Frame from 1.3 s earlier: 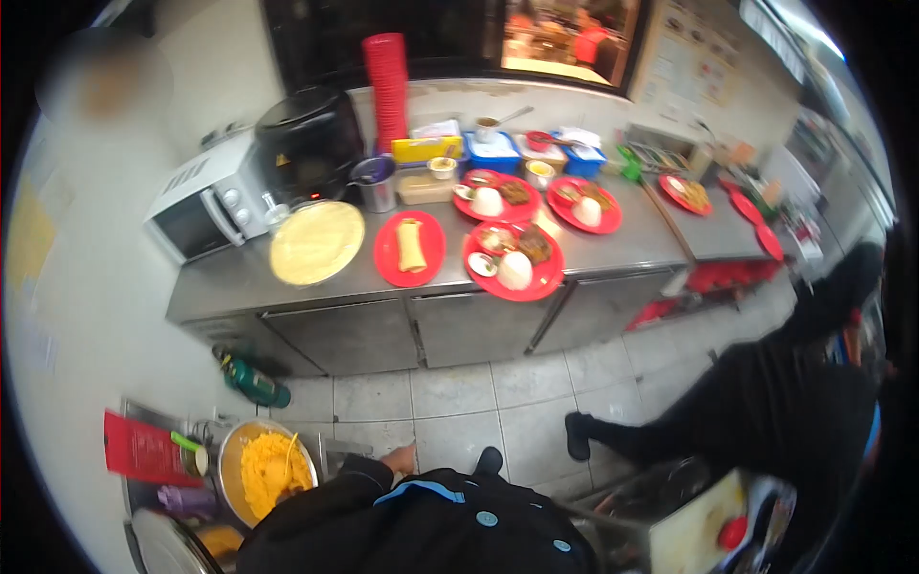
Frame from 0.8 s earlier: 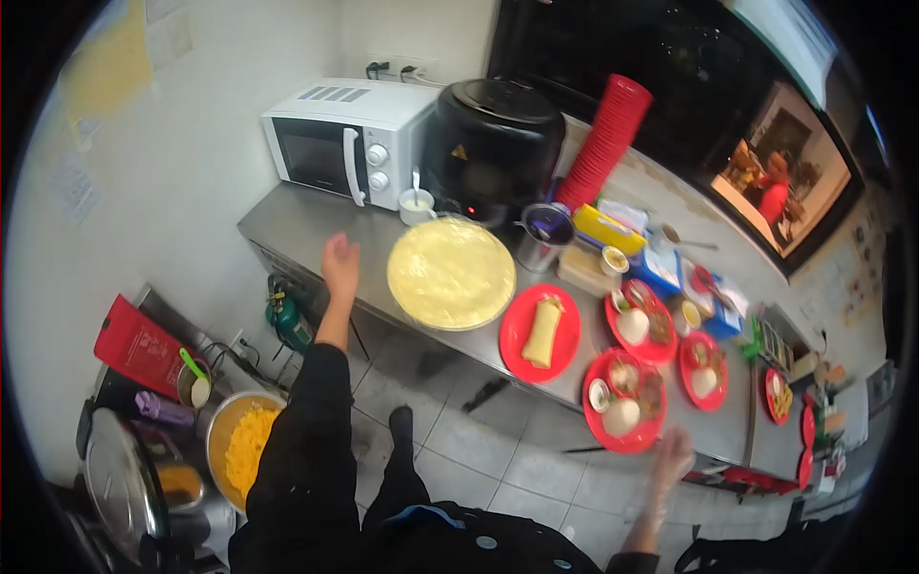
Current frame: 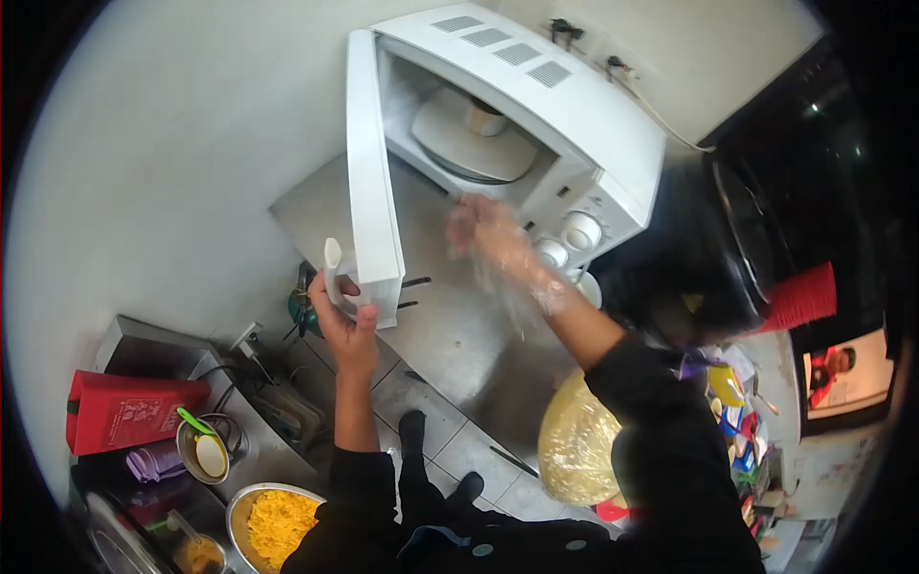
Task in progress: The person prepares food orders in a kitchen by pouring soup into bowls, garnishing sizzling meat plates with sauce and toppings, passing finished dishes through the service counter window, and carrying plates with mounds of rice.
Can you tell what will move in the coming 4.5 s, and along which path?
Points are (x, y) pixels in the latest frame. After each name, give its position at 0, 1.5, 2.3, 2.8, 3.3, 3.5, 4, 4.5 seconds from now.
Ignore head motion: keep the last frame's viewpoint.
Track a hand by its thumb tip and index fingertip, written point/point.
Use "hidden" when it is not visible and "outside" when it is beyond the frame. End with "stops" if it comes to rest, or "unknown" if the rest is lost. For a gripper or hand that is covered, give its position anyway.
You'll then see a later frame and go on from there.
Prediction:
microwave door: (370, 179) (332, 163) (477, 155) stops
white mug of brown sauce: (485, 118) (475, 136) (697, 481) (690, 507) (690, 459) stops
handwritten order slip: hidden hidden hidden (811, 492) (805, 486) (803, 485) (799, 481) (796, 561)
left hand: (376, 304)/(331, 263) (308, 311)/(288, 263) (543, 254)/(511, 243) (559, 246)/(529, 253) (598, 323)/(560, 316) (694, 417)/(675, 399) (709, 529)/(710, 517) (739, 549)/(752, 534)
right hand: (465, 212)/(460, 197) (484, 154)/(474, 160) (704, 515)/(684, 521) (688, 533)/(673, 531) (690, 478)/(681, 479) (690, 474)/(682, 474) (797, 466)/(789, 455) (785, 538)/(789, 529)

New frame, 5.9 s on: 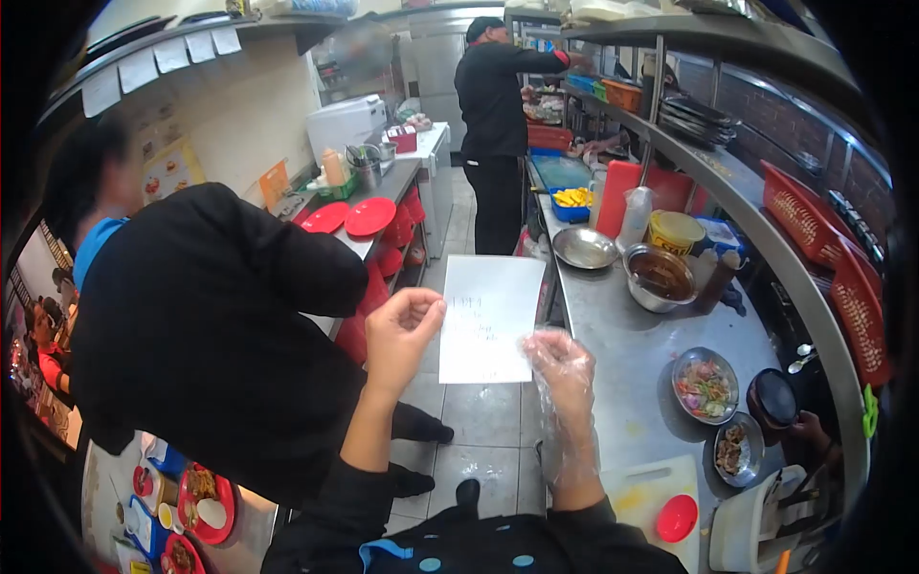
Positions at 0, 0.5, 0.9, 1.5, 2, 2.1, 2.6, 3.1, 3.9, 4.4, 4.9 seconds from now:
handwritten order slip: (490, 319) (491, 158) (429, 118) (317, 116) (62, 172) (78, 113) (66, 115) hidden hidden hidden hidden
left hand: (438, 303)/(438, 300) (375, 217)/(353, 209) (417, 192)/(410, 181) (298, 200)/(285, 203) (207, 504)/(196, 534) (189, 509)/(181, 534) (143, 518)/(135, 533) unknown
right hand: (526, 344)/(526, 340) (532, 213)/(534, 214) (462, 162)/(464, 162) (317, 206)/(309, 204) (80, 181)/(78, 183) (77, 137)/(80, 141) (61, 150)/(72, 144) (52, 210)/(46, 211) (150, 416)/(156, 417) (162, 444)/(159, 438) (134, 436)/(133, 428)

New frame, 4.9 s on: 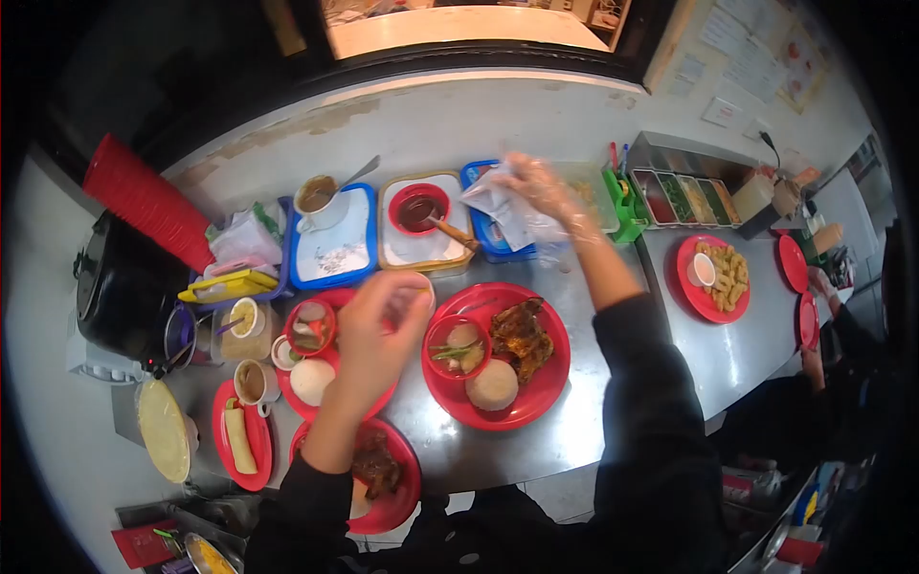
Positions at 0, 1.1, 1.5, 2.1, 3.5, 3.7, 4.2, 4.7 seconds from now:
white mug of brown sauce: (254, 382) (254, 382) (254, 382) (254, 382) (223, 436) (215, 450) (204, 469) (211, 478)
receipt spike with paper slips: (505, 198) (596, 179) stops
blue ice cream tub lid with printed label: (497, 215) (523, 198) (636, 305) (613, 349) stops
metal ladle: hidden hidden (551, 224) (508, 228) (563, 202) (297, 321) (187, 493) (208, 450)
left hand: (421, 296)/(417, 284) (529, 246)/(534, 237) (594, 366)/(607, 341) (242, 466)/(233, 460) (223, 464)/(237, 464) (212, 476)/(227, 479) (203, 490)/(211, 491) (207, 492)/(219, 496)
right hand: (505, 174)/(514, 161) (567, 202)/(572, 197) (667, 317)/(670, 305) (533, 253)/(529, 232) (634, 204)/(628, 204) (382, 302)/(373, 287) (188, 465)/(191, 467) (214, 415)/(216, 418)

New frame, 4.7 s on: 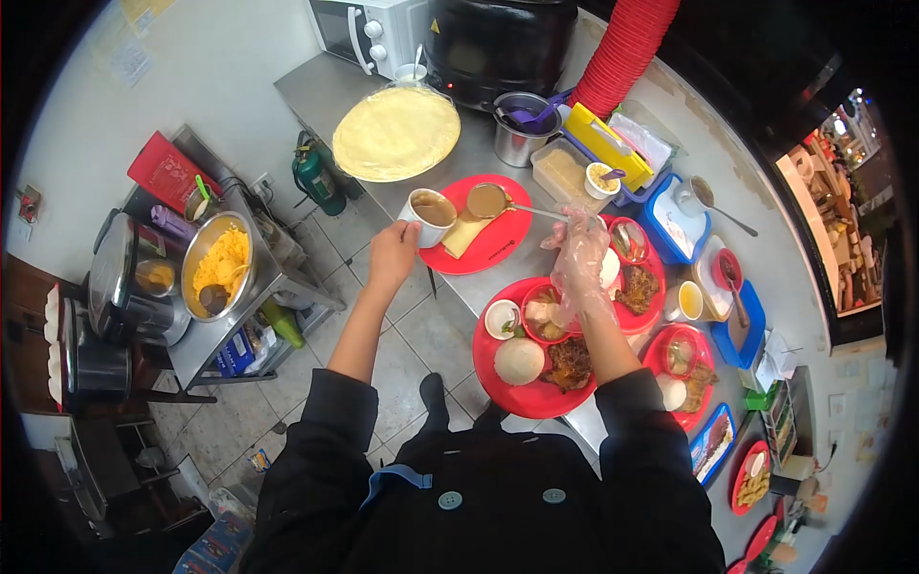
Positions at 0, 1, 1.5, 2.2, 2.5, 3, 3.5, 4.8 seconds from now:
white mug of brown sauce: (429, 215) (461, 202) (427, 212) (437, 214) (583, 235) (774, 324) (776, 318) (774, 304)
blue ice cream tub lid with printed label: (712, 442) (712, 442) (712, 442) (712, 442) (712, 442) (712, 442) (731, 449) (768, 351)
metal ladle: (517, 208) (497, 208) (522, 209) (528, 208) (660, 272) (806, 365) (759, 367) hidden
left hand: (416, 220)/(412, 234) (449, 213)/(441, 221) (416, 217)/(410, 229) (423, 220)/(417, 232) (553, 231)/(552, 249) (770, 317)/(761, 328) (773, 313)/(763, 323) (769, 299)/(758, 312)
right hand: (577, 206)/(564, 206) (545, 206)/(532, 202) (579, 210)/(567, 209) (594, 229)/(584, 228) (700, 307)/(690, 304) (808, 416)/(802, 405) (753, 415)/(753, 421) (768, 384)/(763, 385)

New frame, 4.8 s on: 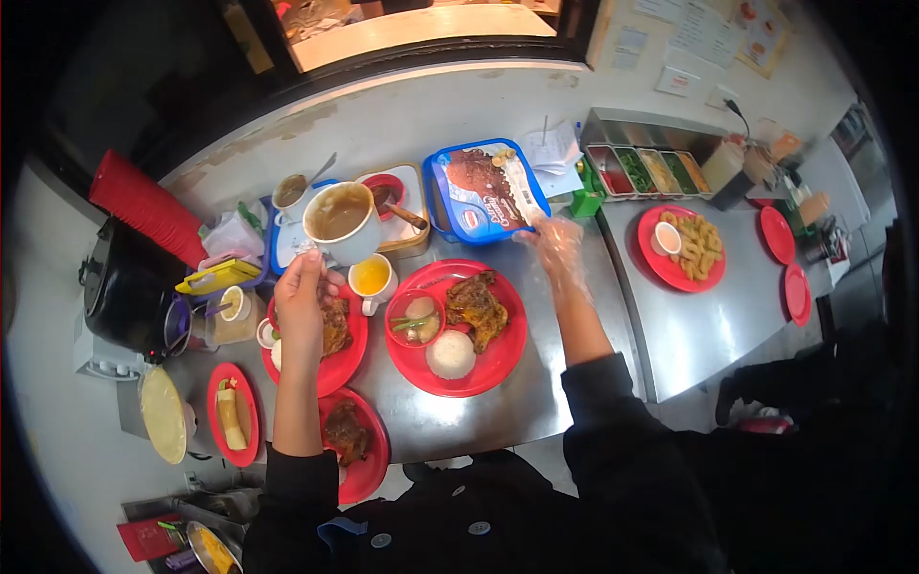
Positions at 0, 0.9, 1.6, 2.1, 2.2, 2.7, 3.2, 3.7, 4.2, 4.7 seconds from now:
white mug of brown sauce: (342, 221) (433, 142) (443, 154) stops
blue ice cream tub lid with printed label: (488, 189) (470, 191) stops
small white cup of garlic with purple spoon: (234, 304) (234, 304) (234, 304) (234, 304) (235, 303) (236, 300) (220, 305) (216, 306) (215, 303) (221, 310)
left hand: (309, 247)/(325, 266) (416, 140)/(421, 155) (425, 276)/(410, 271) (234, 338)/(229, 335) (248, 335)/(244, 335) (245, 340)/(246, 339) (222, 331)/(225, 325) (219, 328)/(221, 321) (219, 323)/(221, 318) (158, 427)/(159, 422)
right hand: (534, 209)/(535, 214) (512, 194)/(523, 199) (475, 172)/(496, 147) (231, 351)/(230, 345) (226, 351)/(226, 348) (246, 333)/(246, 334) (248, 331)/(253, 329) (226, 338)/(234, 324) (229, 337)/(229, 334) (187, 420)/(184, 416)

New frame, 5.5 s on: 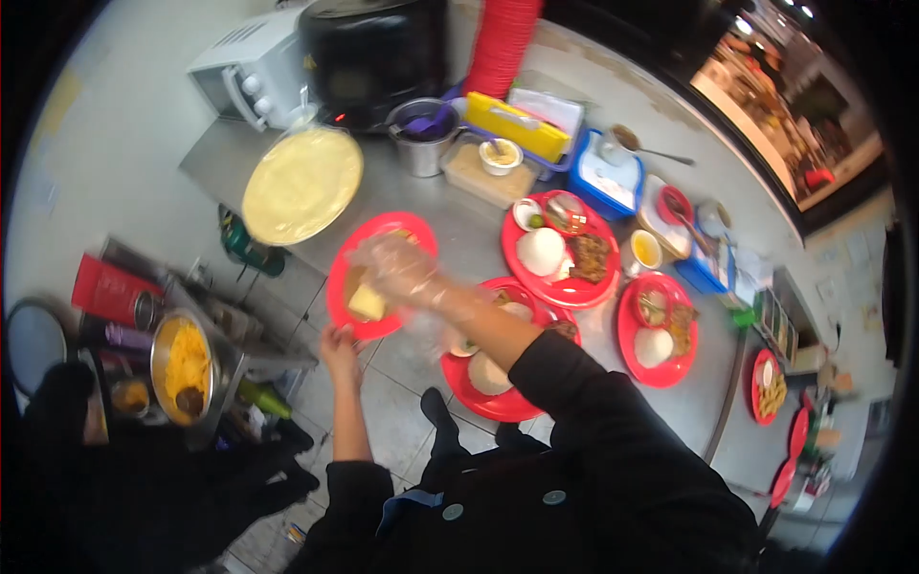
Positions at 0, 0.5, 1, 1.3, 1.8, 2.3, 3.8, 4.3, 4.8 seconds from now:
red oval plate with spring roll: (382, 276) (539, 268) (737, 107) (712, 87) hidden hidden hidden hidden hidden
left hand: (347, 321)/(343, 315) (446, 322)/(442, 311) (739, 112)/(735, 107) (719, 85)/(707, 79) (834, 205)/(824, 183) (788, 514)/(794, 511) (720, 522)/(719, 509) (674, 522)/(660, 515) outside
right hand: (368, 270)/(358, 254) (682, 435)/(673, 431) (662, 480)/(659, 480) (667, 463)/(663, 464) (616, 514)/(624, 507) outside (699, 504)/(698, 494) (684, 497)/(677, 489) (611, 526)/(598, 514)

